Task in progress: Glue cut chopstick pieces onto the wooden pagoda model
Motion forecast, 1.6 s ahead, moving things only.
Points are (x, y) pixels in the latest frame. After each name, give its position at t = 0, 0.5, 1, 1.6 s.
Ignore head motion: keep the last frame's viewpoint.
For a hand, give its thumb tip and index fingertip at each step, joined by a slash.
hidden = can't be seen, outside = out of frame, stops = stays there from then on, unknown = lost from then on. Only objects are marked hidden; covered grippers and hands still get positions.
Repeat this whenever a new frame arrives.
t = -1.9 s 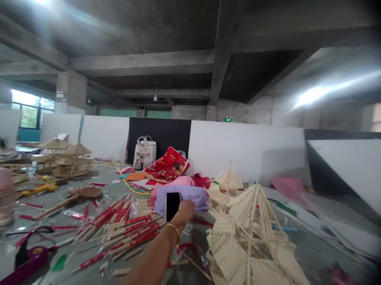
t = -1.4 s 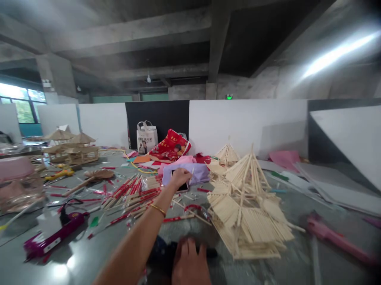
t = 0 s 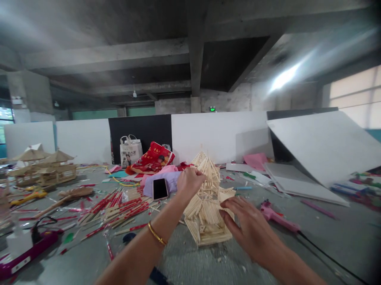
right hand: (226, 213)/(220, 211) (225, 218)/(220, 219) (222, 222)/(219, 225) (222, 231)/(218, 233)

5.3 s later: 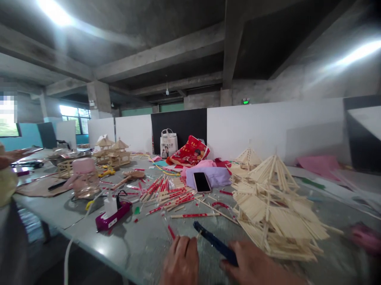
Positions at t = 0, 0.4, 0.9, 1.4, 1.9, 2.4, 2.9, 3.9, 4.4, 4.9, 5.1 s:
short chopstick piece: hidden hidden hidden (203, 215) (266, 174) hidden hidden hidden hidden (278, 187) (278, 187)
dark blue cutting shears: (217, 244) (214, 242) (212, 236) (211, 228) (229, 242) (212, 234) stops
wooden chopstick pagoda model: (275, 207) (275, 207) (275, 207) (275, 207) (275, 207) (282, 209) stops
left hand: (191, 248)/(197, 241) (188, 243)/(195, 242) (183, 242)/(193, 229) (206, 209)/(205, 218) (270, 176)/(267, 176) (279, 172)/(275, 175) stops
right hand: (227, 265)/(228, 257) (218, 262)/(230, 270) (211, 248)/(221, 257) (209, 238)/(212, 230) (215, 264)/(218, 251) (304, 267)/(293, 259) (307, 256)/(297, 255) (322, 280)/(310, 275) (322, 263)/(318, 272) (282, 189)/(280, 189) (281, 188)/(280, 189)

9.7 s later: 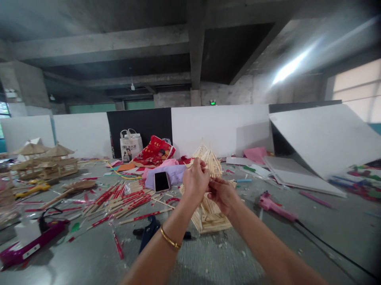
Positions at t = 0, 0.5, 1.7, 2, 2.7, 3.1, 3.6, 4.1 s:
short chopstick piece: (211, 178) (211, 177) (207, 172) (206, 168) (206, 167) hidden hidden hidden
right hand: (206, 180)/(207, 180) (206, 180)/(207, 180) (206, 180)/(207, 181) (207, 186)/(207, 185) (239, 205)/(233, 201) (280, 214)/(274, 215) (302, 233)/(293, 231) (309, 242)/(299, 242)

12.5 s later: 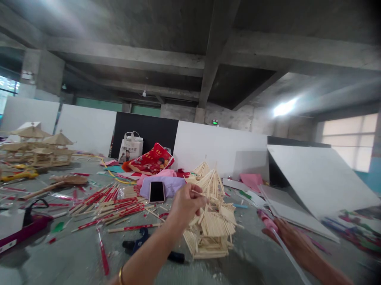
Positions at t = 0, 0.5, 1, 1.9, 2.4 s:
short chopstick piece: (199, 194) (206, 180) (209, 182) hidden hidden
pink hot glue gun: (279, 229) (271, 245) (269, 240) (263, 228) (263, 228)
left hand: (207, 199)/(201, 194) (211, 186)/(205, 180) (209, 187)/(207, 181) stops
right hand: (271, 231)/(270, 231) (271, 239)/(271, 243) (232, 212)/(231, 207) (217, 197)/(217, 199) (218, 201)/(215, 197)

